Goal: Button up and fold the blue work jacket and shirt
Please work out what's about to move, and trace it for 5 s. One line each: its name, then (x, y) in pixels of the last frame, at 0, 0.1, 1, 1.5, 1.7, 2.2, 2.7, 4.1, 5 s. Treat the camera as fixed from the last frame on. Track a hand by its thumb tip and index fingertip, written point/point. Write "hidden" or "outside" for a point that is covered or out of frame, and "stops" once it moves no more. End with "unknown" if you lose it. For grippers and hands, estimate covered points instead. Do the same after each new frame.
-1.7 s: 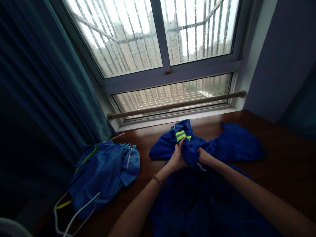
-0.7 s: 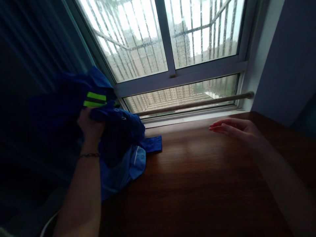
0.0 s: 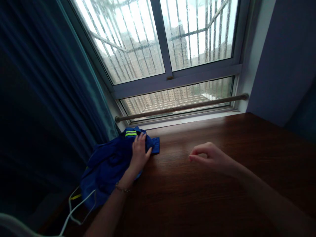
left hand: (152, 148)/(146, 136) (171, 156)/(169, 144) (199, 190)/(205, 182) stops
right hand: (190, 158)/(192, 163) (184, 164)/(192, 174) (186, 193)/(188, 201) (186, 197)/(188, 196) stops

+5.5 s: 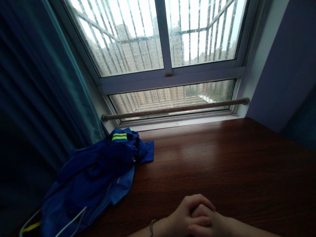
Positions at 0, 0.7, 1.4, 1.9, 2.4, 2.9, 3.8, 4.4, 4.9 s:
left hand: (211, 224)/(214, 211) (212, 225)/(215, 211) (212, 225)/(215, 211) (212, 224)/(214, 211) (212, 224)/(215, 211) (212, 224)/(215, 211) (212, 223)/(215, 210) (168, 161)/(168, 155) (134, 158)/(135, 155)
right hand: (192, 232)/(191, 224) (192, 232)/(190, 222) (192, 232)/(190, 221) (192, 231)/(190, 222) (192, 232)/(190, 223) (192, 232)/(189, 221) (192, 232)/(191, 224) (190, 197)/(203, 212) (187, 204)/(201, 214)

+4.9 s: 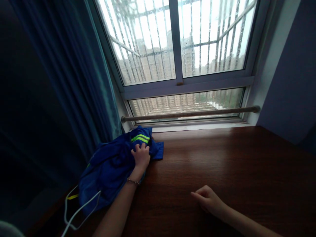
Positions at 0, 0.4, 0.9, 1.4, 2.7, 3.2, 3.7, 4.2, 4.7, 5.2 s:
dark blue work jacket with reflective stripes: (126, 160) (131, 163) (144, 162) hidden (154, 161) (165, 169) (211, 169) (210, 173) (214, 189) (217, 199)
left hand: (148, 153)/(149, 151) (153, 147)/(154, 146) (163, 156)/(159, 140) unknown
right hand: (191, 193)/(203, 205) (190, 194)/(203, 206) (190, 193)/(203, 206) (190, 194)/(203, 205) (192, 191)/(196, 193) (201, 167)/(196, 164) unknown

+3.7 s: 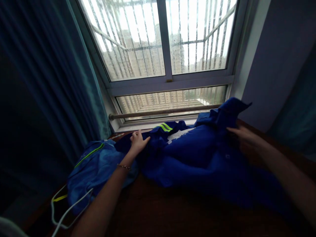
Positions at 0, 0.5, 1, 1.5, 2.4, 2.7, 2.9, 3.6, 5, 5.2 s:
dark blue work jacket with reflective stripes: (197, 157) (196, 159) (198, 170) (201, 178) (196, 181) (194, 181) (193, 181) (192, 184) (193, 175) (191, 178)
left hand: (150, 136)/(143, 130) (169, 184)/(169, 166) (159, 201)/(153, 197) (164, 172)/(166, 170) (173, 161)/(172, 153) (173, 161)/(172, 153) (172, 162)/(172, 153) (177, 156)/(172, 161) unknown

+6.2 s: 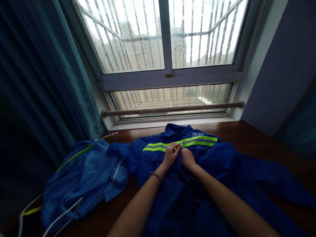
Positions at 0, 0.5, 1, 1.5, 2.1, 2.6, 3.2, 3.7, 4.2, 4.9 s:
dark blue work jacket with reflective stripes: (187, 186) (184, 188) (185, 189) (185, 189) (185, 190) (186, 190) (185, 190) (186, 192) stops
left hand: (180, 148)/(182, 146) (169, 142)/(168, 143) (180, 149)/(177, 148) (177, 147)/(175, 147) (179, 148)/(177, 150) (176, 147)/(174, 147) (178, 152)/(176, 147) (180, 152)/(179, 143) (179, 151)/(181, 142) (183, 172)/(191, 169)
right hand: (179, 153)/(178, 153) (185, 144)/(184, 145) (185, 140)/(181, 142) (181, 148)/(177, 147) (180, 150)/(180, 148) (179, 151)/(178, 146) (180, 147)/(183, 147) (178, 162)/(182, 161) (194, 164)/(189, 162) (187, 160)/(186, 157)

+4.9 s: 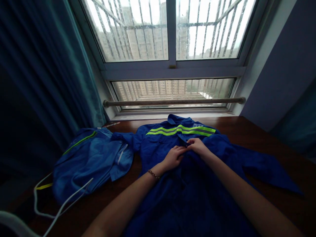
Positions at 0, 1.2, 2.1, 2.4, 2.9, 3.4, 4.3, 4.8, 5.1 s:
dark blue work jacket with reflective stripes: (187, 175) (185, 172) (185, 172) (185, 172) (185, 172) (185, 172) (185, 165) stops
left hand: (183, 158)/(190, 155) (179, 154)/(181, 153) (181, 148)/(177, 150) (181, 150)/(177, 148) (181, 154)/(179, 149) (180, 153)/(179, 147) unknown
right hand: (187, 148)/(186, 145) (184, 153)/(181, 152) (183, 153)/(182, 148) (183, 152)/(183, 148) (184, 150)/(186, 153) (184, 151)/(186, 157) (186, 156)/(184, 155) (190, 150)/(185, 146) (189, 155)/(188, 155)

